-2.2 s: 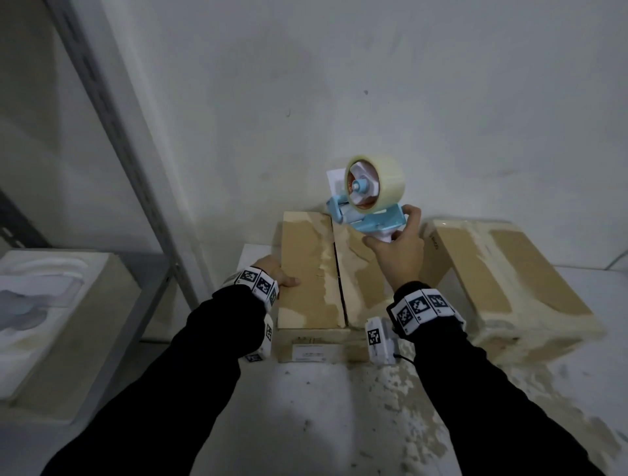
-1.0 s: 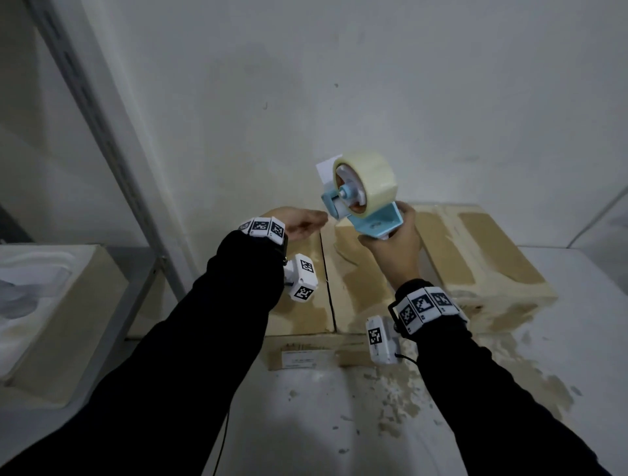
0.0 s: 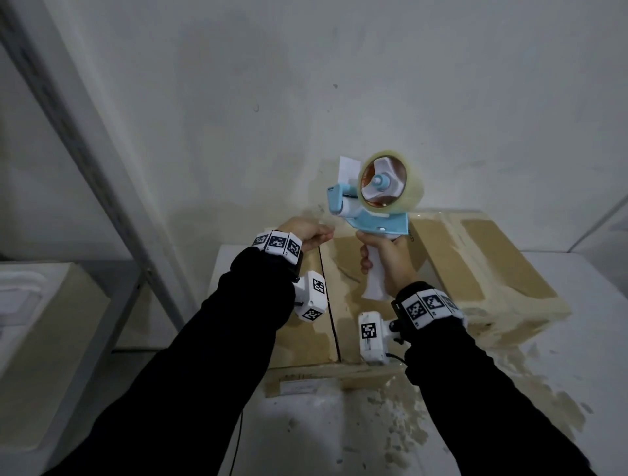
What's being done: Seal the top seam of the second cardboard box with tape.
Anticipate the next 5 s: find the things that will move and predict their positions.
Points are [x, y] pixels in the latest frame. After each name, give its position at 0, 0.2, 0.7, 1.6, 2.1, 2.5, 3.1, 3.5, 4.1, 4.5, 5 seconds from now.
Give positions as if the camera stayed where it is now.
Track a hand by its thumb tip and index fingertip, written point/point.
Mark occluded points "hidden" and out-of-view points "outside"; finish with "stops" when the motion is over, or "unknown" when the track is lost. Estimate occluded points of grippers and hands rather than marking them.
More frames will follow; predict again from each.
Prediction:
blue tape dispenser with clear tape roll: [378, 205] [378, 206] [362, 212] [347, 202] [341, 200] [351, 205] [358, 206] [344, 217] [344, 217] [334, 218] [337, 223]
left hand: [332, 230]/[333, 230] [323, 222]/[324, 221] [314, 230]/[315, 225] [313, 213]/[316, 210] [305, 210]/[305, 208] [312, 228]/[307, 214] [317, 226]/[313, 231] [316, 237]/[319, 224] [315, 261]/[314, 231] [320, 273]/[315, 238] [312, 259]/[312, 237]
right hand: [358, 237]/[363, 233] [360, 238]/[365, 232] [346, 247]/[353, 240] [333, 230]/[341, 222] [328, 228]/[335, 224] [336, 232]/[338, 227] [341, 231]/[345, 228] [331, 243]/[337, 234] [331, 244]/[339, 243] [322, 239]/[325, 247] [317, 247]/[327, 255]

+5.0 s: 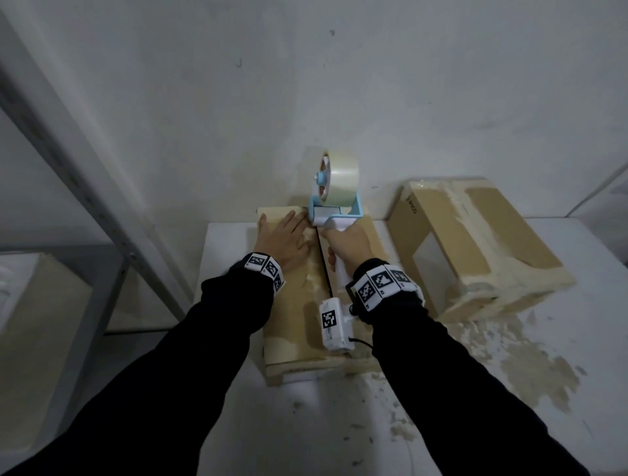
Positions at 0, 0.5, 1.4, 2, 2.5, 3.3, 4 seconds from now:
blue tape dispenser with clear tape roll: [337, 198] [345, 196] [357, 234] [368, 269] [384, 269] [389, 268] [395, 270]
cardboard box with worn top flaps: [324, 292] [324, 292] [324, 292] [324, 292] [324, 292] [347, 290] [360, 298]
left hand: [310, 238]/[308, 213] [315, 233]/[317, 208] [310, 226]/[316, 208] [309, 235]/[316, 209] [350, 370]/[328, 284] [369, 315]/[335, 262] [361, 298]/[352, 258]
right hand: [317, 225]/[326, 233] [331, 229]/[335, 237] [339, 269]/[343, 278] [348, 310]/[351, 317] [362, 312]/[367, 318] [386, 310]/[393, 317] [390, 317]/[397, 321]

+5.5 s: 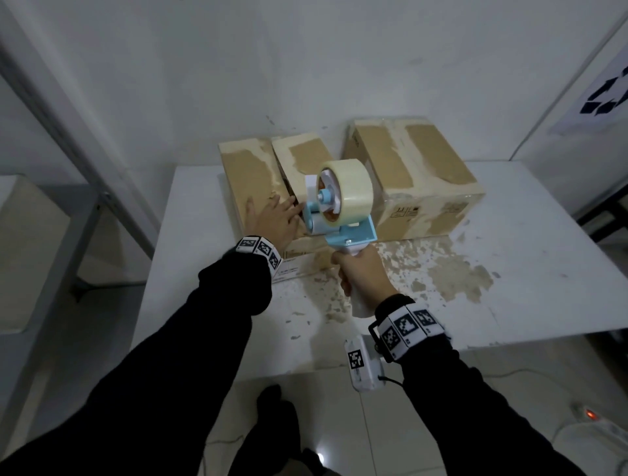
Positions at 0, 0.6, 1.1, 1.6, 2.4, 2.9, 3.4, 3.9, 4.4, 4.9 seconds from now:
blue tape dispenser with clear tape roll: [342, 213] [355, 254] [368, 278] [356, 268] [395, 264] [359, 254] [346, 255] [394, 254] [402, 227] [404, 240]
left hand: [297, 215]/[301, 201] [304, 225]/[308, 206] [316, 238]/[320, 215] [307, 221]/[319, 211] [311, 223]/[321, 211] [309, 220]/[318, 212] [301, 215]/[314, 208] [319, 225]/[318, 205] [329, 233]/[334, 203] [291, 238]/[307, 215]
right hand: [337, 260]/[342, 257] [347, 294]/[353, 294] [355, 318]/[363, 316] [348, 305]/[354, 304] [371, 305]/[376, 309] [363, 298]/[367, 293] [363, 280]/[364, 280] [392, 293]/[396, 289] [392, 267]/[397, 265] [388, 280]/[390, 275]

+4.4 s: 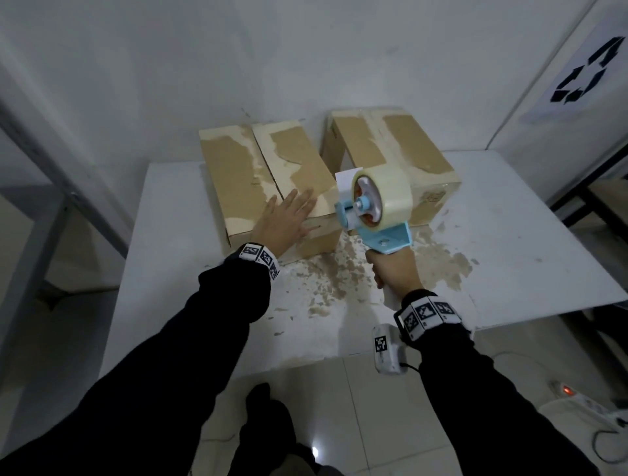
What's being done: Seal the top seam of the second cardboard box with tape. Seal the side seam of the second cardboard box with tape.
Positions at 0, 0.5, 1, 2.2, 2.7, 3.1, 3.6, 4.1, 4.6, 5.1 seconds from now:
blue tape dispenser with clear tape roll: [379, 216] [382, 230] [345, 254] hidden [333, 269] stops
cardboard box with worn top flaps: [273, 190] [255, 194] [243, 189] stops
left hand: [308, 226]/[312, 195] [269, 232]/[285, 209] [264, 229]/[275, 205] [231, 195]/[225, 179] [233, 173]/[232, 156] [233, 171]/[233, 153] [229, 173]/[232, 157] [226, 154]/[225, 135] [232, 174]/[227, 146] [233, 174]/[230, 151]
right hand: [371, 258]/[377, 255] [369, 271]/[370, 266] [344, 286]/[350, 285] [240, 202]/[244, 185] [239, 181]/[243, 163] [244, 171]/[245, 157] [241, 197]/[233, 186] [232, 138]/[234, 126] [232, 147]/[231, 130] [241, 184]/[241, 166]

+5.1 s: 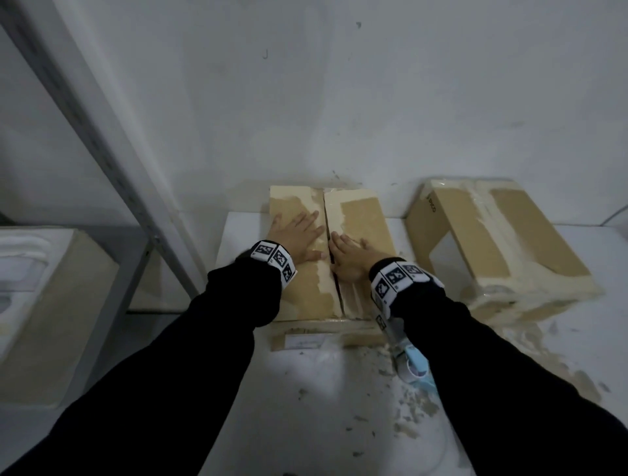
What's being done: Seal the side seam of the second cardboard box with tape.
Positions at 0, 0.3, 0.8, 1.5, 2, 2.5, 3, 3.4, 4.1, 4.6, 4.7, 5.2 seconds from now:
blue tape dispenser with clear tape roll: [420, 371] [420, 371] [420, 371] [420, 371] [458, 372] [525, 330] [541, 285] [482, 254] [369, 184] [339, 166] [336, 165] [341, 186]
left hand: [325, 253]/[322, 223] [324, 251]/[322, 225] [333, 291]/[330, 264] [407, 342]/[407, 306] [407, 368]/[399, 335] [434, 337]/[431, 333] [453, 305]/[462, 300] [388, 295]/[413, 294] [311, 220]/[315, 220] [300, 199]/[298, 196] [296, 203]/[295, 202] [302, 226]/[296, 220]
right hand: [332, 264]/[331, 240] [325, 308]/[330, 275] [333, 338]/[339, 293] [452, 381]/[481, 362] [465, 412]/[472, 423] [515, 397]/[540, 407] [515, 354]/[527, 367] [475, 326]/[483, 318] [360, 237]/[374, 226] [343, 203]/[356, 200] [343, 204]/[355, 201] [349, 226]/[361, 227]

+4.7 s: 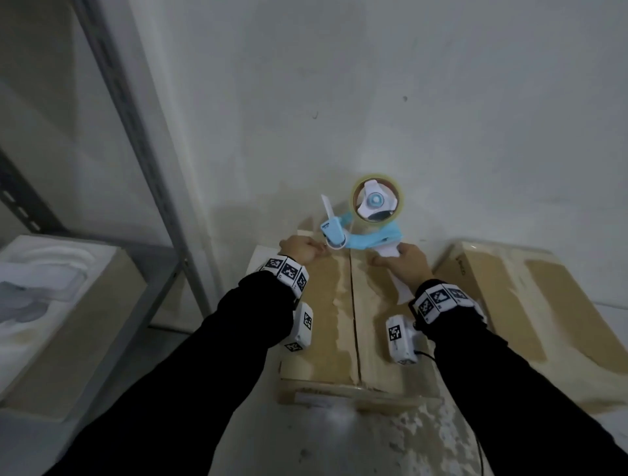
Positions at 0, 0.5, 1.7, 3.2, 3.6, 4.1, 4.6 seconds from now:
blue tape dispenser with clear tape roll: [367, 219] [370, 240] [334, 198] [324, 217] [335, 220] stops
left hand: [323, 250]/[323, 249] [326, 274]/[321, 267] [303, 235]/[294, 226] [300, 248]/[301, 238] [302, 246]/[305, 242] [307, 245]/[302, 236] [310, 248]/[312, 236]
right hand: [370, 258]/[382, 256] [374, 282]/[386, 284] [360, 233]/[362, 228] [354, 237]/[358, 233] [368, 241]/[372, 239] [369, 249]/[376, 246] [365, 246]/[371, 248]

